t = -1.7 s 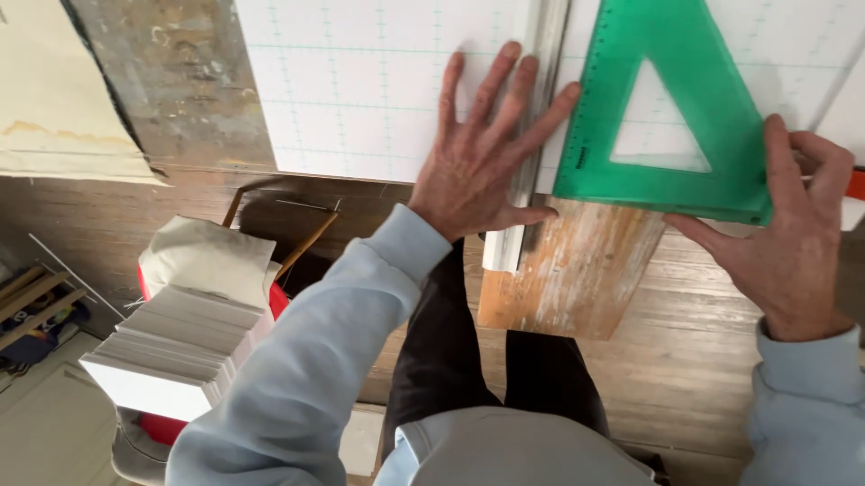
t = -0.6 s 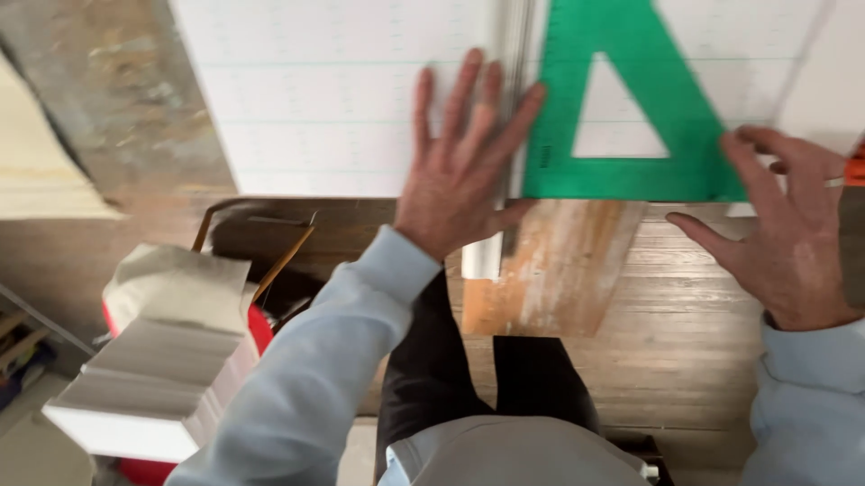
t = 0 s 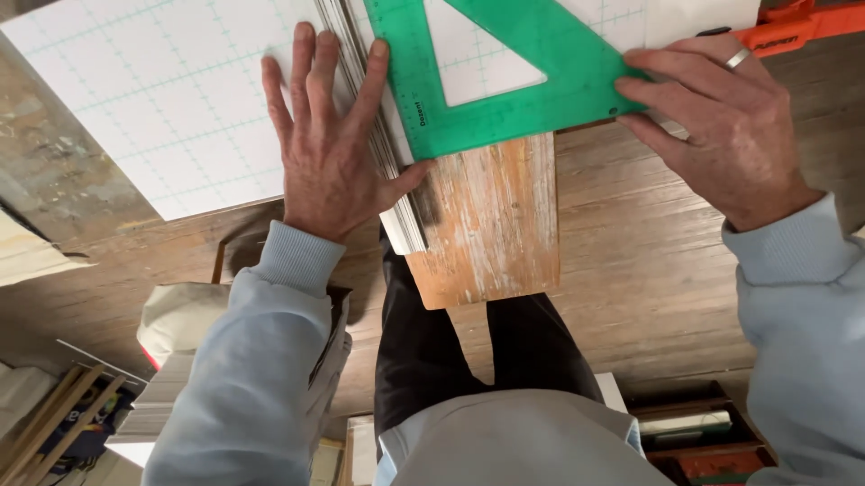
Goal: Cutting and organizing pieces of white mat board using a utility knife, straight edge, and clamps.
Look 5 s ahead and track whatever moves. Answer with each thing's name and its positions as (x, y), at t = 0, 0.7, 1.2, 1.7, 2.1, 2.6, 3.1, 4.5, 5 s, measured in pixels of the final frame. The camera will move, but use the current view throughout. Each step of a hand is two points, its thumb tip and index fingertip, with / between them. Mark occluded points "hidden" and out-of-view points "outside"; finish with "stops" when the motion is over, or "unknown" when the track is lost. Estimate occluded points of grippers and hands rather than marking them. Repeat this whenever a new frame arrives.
green plastic set square: (489, 57) (517, 37) (520, 39) (465, 39) (454, 36) (448, 37) (456, 42) (557, 38) outside
metal straight edge: (355, 68) (342, 62) (345, 58) (342, 51) (329, 44) (347, 37) (347, 43) (344, 33) (336, 4)
left hand: (430, 166)/(380, 48) (434, 174)/(358, 62) (423, 167)/(355, 56) (424, 175)/(360, 48) (384, 169)/(327, 42) (399, 170)/(339, 24) (403, 175)/(343, 25) (400, 166)/(338, 13) (393, 173)/(342, 14)
right hand: (632, 114)/(628, 81) (635, 126)/(634, 97) (590, 142)/(606, 81) (452, 156)/(431, 22) (448, 153)/(425, 7) (441, 149)/outside (455, 148)/outside (564, 168)/(590, 12) outside

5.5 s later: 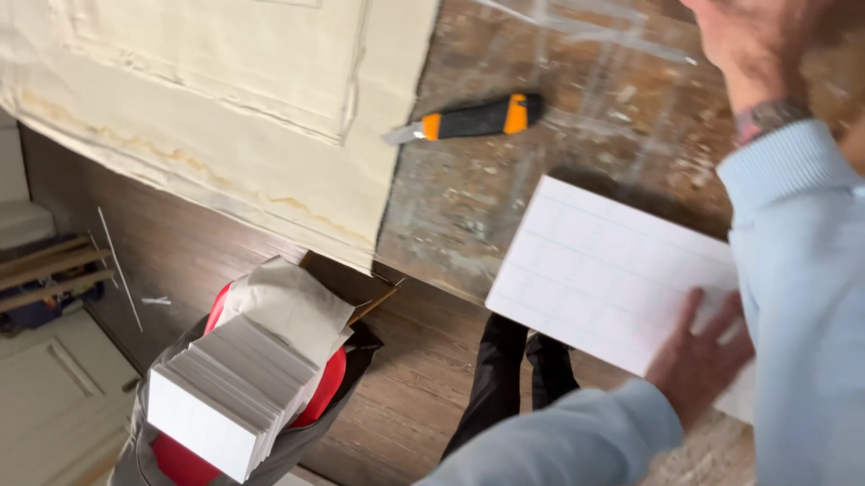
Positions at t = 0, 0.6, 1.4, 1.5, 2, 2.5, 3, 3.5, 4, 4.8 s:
green plastic set square: outside (804, 13) hidden hidden hidden hidden hidden hidden hidden hidden
black and orange utility knife: (470, 120) (564, 145) (789, 350) (784, 345) (788, 348) (671, 459) (670, 459) (667, 455) (757, 446) (791, 346)
left hand: (724, 381)/(757, 339) (698, 376)/(731, 330) (696, 393)/(751, 305) (696, 395)/(751, 306) (695, 396)/(750, 308) (690, 394)/(747, 302) (680, 393)/(743, 301) (680, 395)/(747, 304) (689, 397)/(758, 302) (700, 390)/(757, 301)
right hand: (651, 43)/outside (538, 180)/(578, 107) (787, 359)/(811, 331) (784, 355)/(808, 327) (785, 360)/(809, 332) (670, 469)/(688, 441) (666, 465)/(684, 438) (665, 461)/(683, 436) (732, 456)/(788, 432) (768, 366)/(837, 333)

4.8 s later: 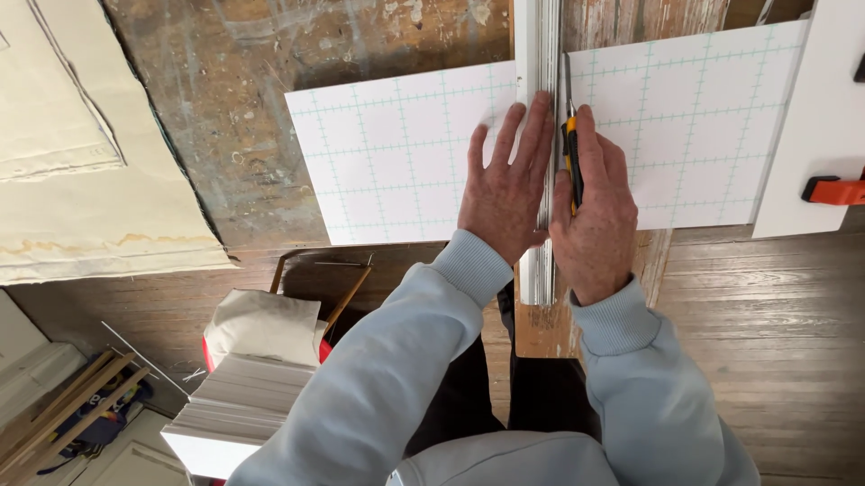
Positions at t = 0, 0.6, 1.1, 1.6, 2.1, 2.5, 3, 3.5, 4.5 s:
black and orange utility knife: (572, 143) (568, 144) (565, 145) (565, 151) (564, 174) (565, 202) (561, 243) (561, 294) (568, 134)
right hand: (565, 174)/(588, 107) (559, 173)/(584, 112) (558, 173)/(582, 109) (563, 179)/(581, 115) (561, 198)/(579, 139) (561, 227)/(580, 172) (556, 266)/(573, 215) (559, 324)/(571, 277) (563, 165)/(585, 101)

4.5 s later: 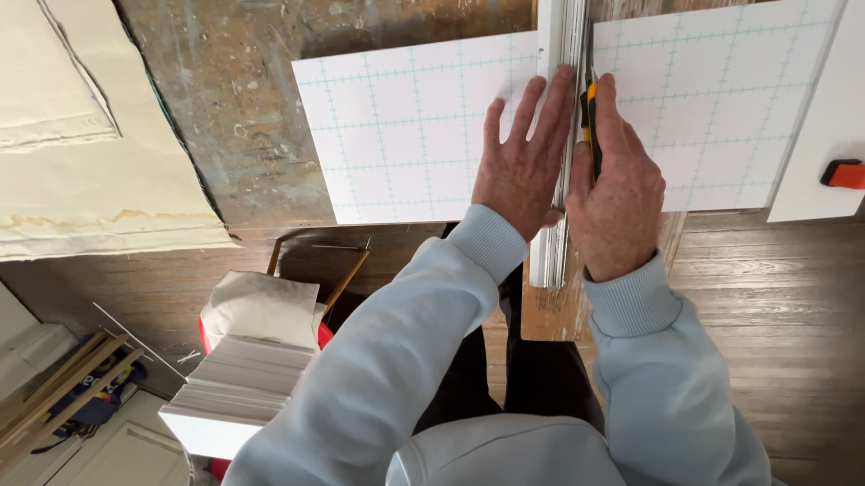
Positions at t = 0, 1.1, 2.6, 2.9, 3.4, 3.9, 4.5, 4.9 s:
black and orange utility knife: (591, 111) (578, 230) (590, 117) (586, 139) (579, 219) (580, 322) (596, 110) (590, 109)
right hand: (583, 144)/(611, 76) (572, 256)/(593, 202) (584, 150)/(608, 85) (582, 167)/(604, 107) (575, 245)/(592, 193) (574, 335)/(587, 295) (590, 139)/(616, 71) (589, 144)/(610, 78)

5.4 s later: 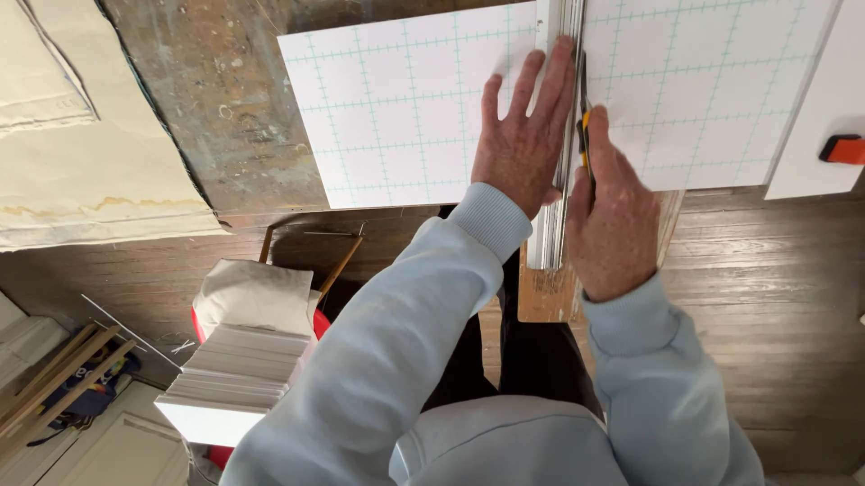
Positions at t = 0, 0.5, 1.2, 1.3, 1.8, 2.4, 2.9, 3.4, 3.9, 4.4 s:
black and orange utility knife: (584, 138) (576, 239) (597, 95) (595, 87) (592, 88) (581, 195) (593, 296) (603, 81) (590, 85) (586, 178)
left hand: (553, 199)/(569, 65) (557, 196)/(568, 63) (556, 195)/(568, 67) (558, 192)/(572, 65) (556, 192)/(572, 66) (554, 180)/(571, 60) (558, 203)/(569, 65) (551, 197)/(569, 61) (550, 191)/(572, 67) (557, 195)/(571, 64)
right hand: (580, 167)/(604, 106) (574, 268)/(587, 215) (586, 132)/(620, 62) (584, 123)/(616, 54) (591, 124)/(613, 61) (580, 225)/(599, 169) (583, 316)/(597, 270) (598, 120)/(628, 46) (588, 119)/(611, 55) (581, 208)/(600, 152)

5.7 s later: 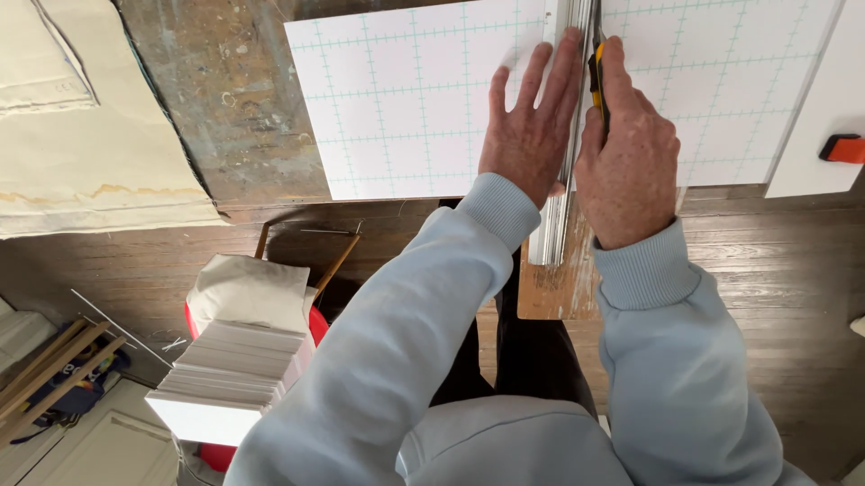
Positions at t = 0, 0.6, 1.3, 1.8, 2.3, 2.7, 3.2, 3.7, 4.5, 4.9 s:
black and orange utility knife: (596, 73) (583, 163) (617, 152) (598, 66) (582, 140) (576, 232) (619, 135) (602, 62) (580, 192) (576, 253)
left hand: (553, 186)/(576, 56) (551, 161)/(575, 49) (554, 195)/(572, 58) (553, 157)/(574, 57) (554, 176)/(571, 54) (554, 186)/(570, 56) (548, 168)/(575, 44) (552, 177)/(575, 55) (564, 181)/(572, 50) (553, 189)/(570, 55)
right hand: (595, 109)/(617, 43) (579, 193)/(600, 138) (610, 184)/(641, 121) (596, 102)/(622, 31) (579, 172)/(604, 120) (572, 266)/(589, 215) (612, 166)/(640, 102) (599, 100)/(623, 26) (577, 228)/(598, 169) (574, 282)/(588, 234)

